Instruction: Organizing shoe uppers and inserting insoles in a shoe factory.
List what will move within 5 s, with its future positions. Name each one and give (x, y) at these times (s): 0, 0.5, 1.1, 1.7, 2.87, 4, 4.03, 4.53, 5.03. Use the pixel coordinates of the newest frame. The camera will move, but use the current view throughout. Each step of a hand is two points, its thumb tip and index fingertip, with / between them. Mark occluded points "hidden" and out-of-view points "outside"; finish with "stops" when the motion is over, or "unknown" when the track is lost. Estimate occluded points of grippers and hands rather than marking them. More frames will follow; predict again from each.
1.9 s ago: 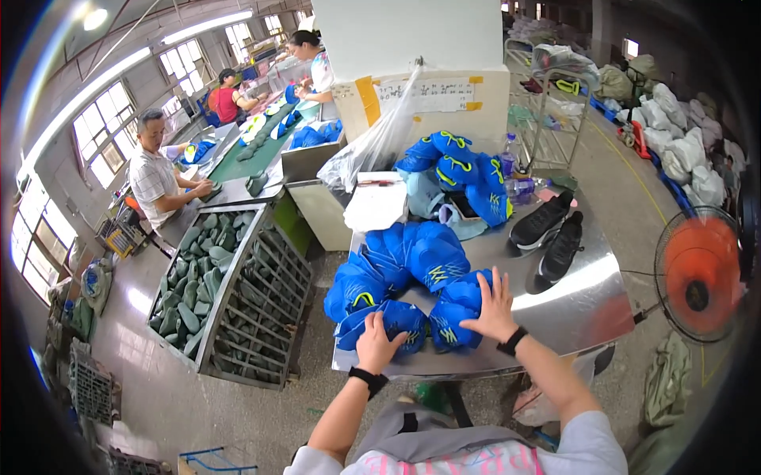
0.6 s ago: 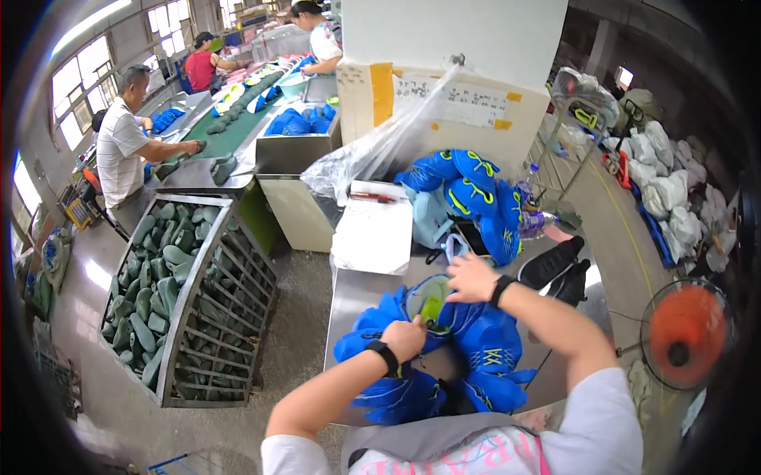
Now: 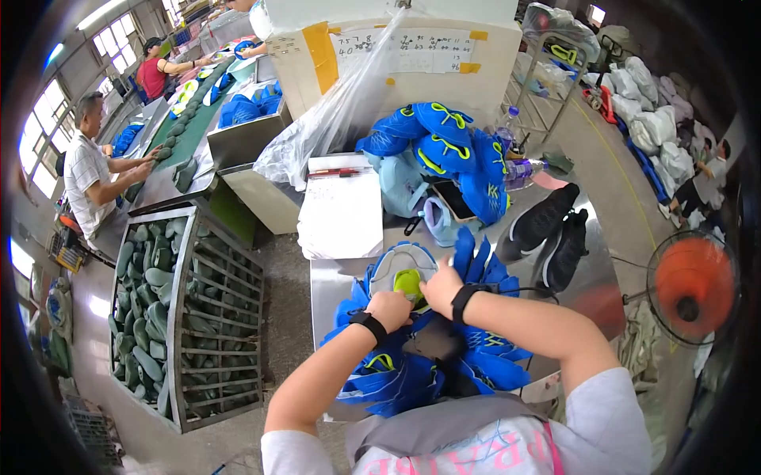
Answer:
stack of blue shoe uppers: (487, 321) (487, 321) (487, 321) (487, 321) (487, 321) (503, 306) (503, 307) (504, 309) (504, 296)
stack of blue shoe uppers: (375, 344) (381, 346) (377, 346) (373, 339) (371, 348) (368, 328) stops
black cord: hidden (420, 290) (413, 300) (444, 299) (400, 275) hidden hidden hidden hidden
left hand: (410, 323)/(405, 311) (419, 315)/(403, 308) (408, 314)/(407, 308) (420, 313)/(426, 303) (401, 283)/(394, 270) (262, 360)/(260, 351) (257, 367)/(252, 358) (442, 389)/(444, 373) (434, 401)/(438, 408)
right hand: (436, 294)/(441, 291) (447, 262)/(443, 273) (429, 302)/(430, 300) (490, 233)/(489, 218) (401, 275)/(399, 287) (491, 413)/(489, 384) (488, 413)/(488, 383) (516, 390)/(520, 381) (560, 355)/(562, 343)

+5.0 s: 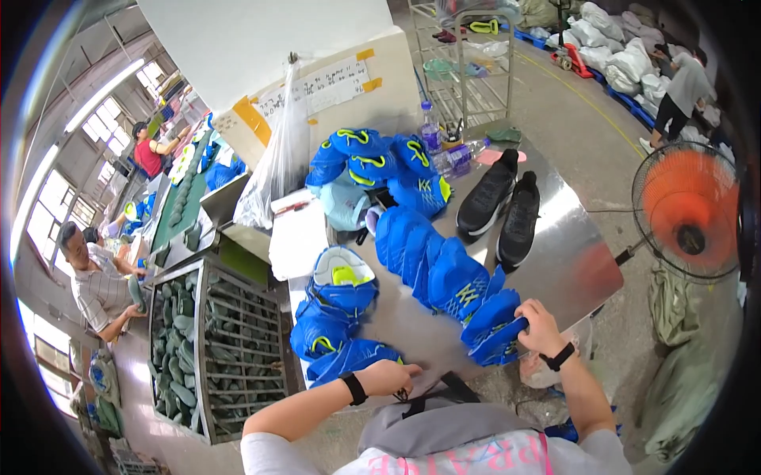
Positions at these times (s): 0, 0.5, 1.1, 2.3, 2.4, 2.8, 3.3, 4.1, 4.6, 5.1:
stack of blue shoe uppers: (449, 279) (451, 288) (458, 290) (163, 335) (171, 320) (175, 242) (220, 149) (237, 153) stops
stack of blue shoe uppers: (329, 327) (329, 327) (329, 327) (329, 327) (329, 327) (329, 327) (329, 327) (329, 327) (329, 338) (343, 336)
black cord: hidden (407, 269) (408, 270) (166, 361) (168, 344) (164, 257) (206, 152) hidden hidden hidden
left hand: (397, 388)/(404, 394) (412, 260)/(403, 270) (417, 268)/(416, 274) (170, 351)/(169, 343) (167, 332)/(170, 326) (163, 243)/(171, 247) (207, 144)/(209, 152) (186, 146)/(187, 140) (307, 298)/(324, 295) (319, 313)/(325, 307)
right hand: (525, 328)/(521, 316) (501, 344)/(516, 308) (512, 326)/(511, 284) (195, 389)/(178, 357) (191, 366)/(182, 329) (183, 269)/(190, 235) (220, 153)/(228, 135) (156, 209)/(154, 205) (202, 305)/(202, 300) (393, 410)/(415, 416)

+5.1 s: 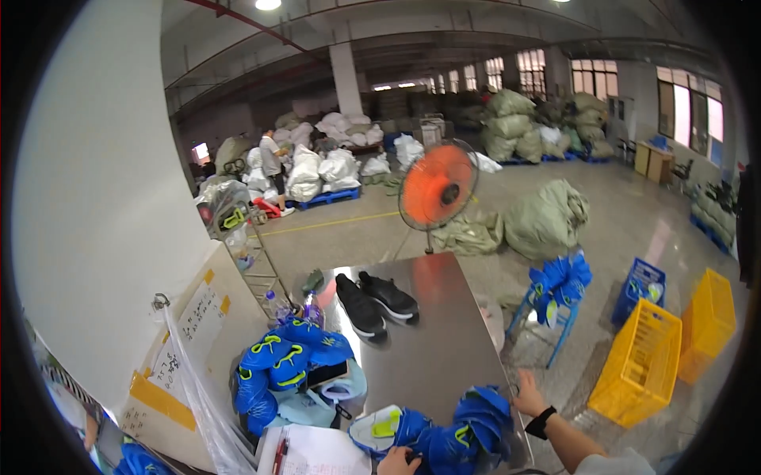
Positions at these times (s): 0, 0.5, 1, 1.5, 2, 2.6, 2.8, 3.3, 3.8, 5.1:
stack of blue shoe uppers: (442, 442) (431, 433) (483, 446) outside hidden hidden hidden hidden hidden hidden
left hand: (416, 458)/(409, 453) (391, 450)/(382, 448) outside unknown
right hand: (517, 394)/(521, 372) (486, 396)/(487, 396) (522, 374)/(519, 378) (603, 466)/(603, 466) unknown

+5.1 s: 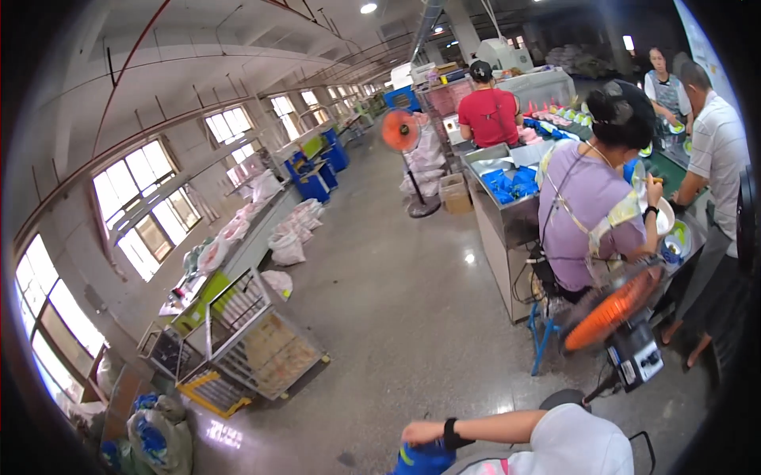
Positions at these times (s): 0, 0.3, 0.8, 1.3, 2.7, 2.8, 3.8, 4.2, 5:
stack of blue shoe uppers: (423, 458) (395, 379) (445, 178) (521, 180) (521, 180) (521, 180) hidden hidden hidden
black cord: hidden hidden (411, 182) hidden (413, 424) (415, 433) hidden hidden hidden
left hand: outside (349, 431)/(349, 436) (415, 185)/(418, 187) (474, 194)/(479, 194) (406, 406)/(410, 409) (408, 413)/(412, 416) unknown
right hand: (402, 439)/(409, 443) (394, 382)/(402, 384) (470, 178)/(469, 183) (504, 202)/(509, 204) (399, 436)/(403, 440) (404, 443)/(408, 447) unknown

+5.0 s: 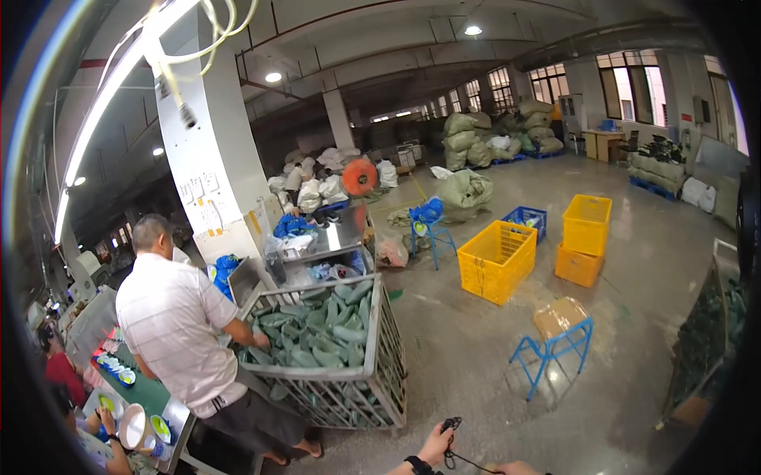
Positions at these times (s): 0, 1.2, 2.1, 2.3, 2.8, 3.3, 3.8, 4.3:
black cord: (452, 430) (434, 258) (304, 257) (275, 246) (265, 238) hidden hidden hidden
left hand: (452, 429)/(452, 427) (431, 255)/(434, 255) (305, 257)/(301, 255) (278, 247)/(272, 243) (265, 237)/(262, 237) (269, 233)/(269, 233) (361, 246)/(359, 242) (364, 266)/(358, 261)
right hand: outside/(492, 473) (435, 262)/(435, 267) (388, 251)/(385, 254) (364, 247)/(360, 245) (352, 249)/(351, 245) (350, 254)/(351, 251) (382, 247)/(381, 245) (474, 278)/(479, 280)

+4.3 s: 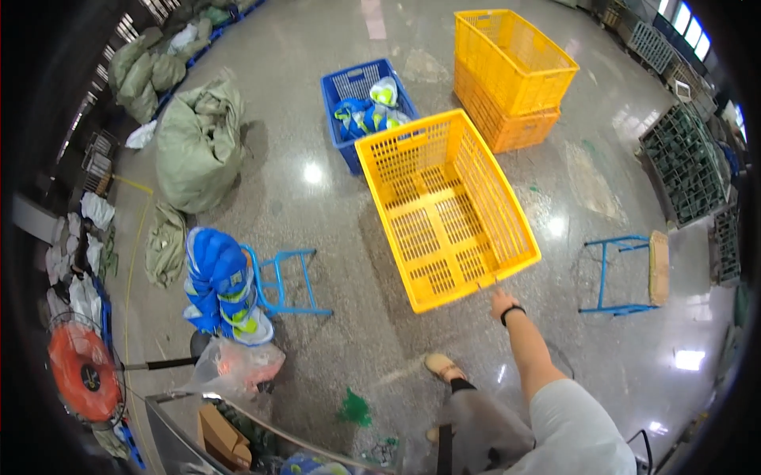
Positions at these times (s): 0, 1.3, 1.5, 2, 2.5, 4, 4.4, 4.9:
yellow plastic crate: (444, 211) (471, 208) (476, 209) (497, 219) (492, 212) (506, 180) stops
left hand: outside (535, 365)/(535, 352) (487, 357)/(483, 347) (352, 380)/(351, 382) (340, 300)/(338, 298) (354, 128)/(347, 133) (375, 136)/(370, 137) (362, 134)/(367, 138)
right hand: (494, 309)/(495, 298) (589, 345)/(587, 343) (631, 291)/(632, 286) (666, 250)/(668, 242) (577, 223)/(575, 223) (388, 124)/(404, 123) (387, 123)/(408, 134) (393, 124)/(403, 112)

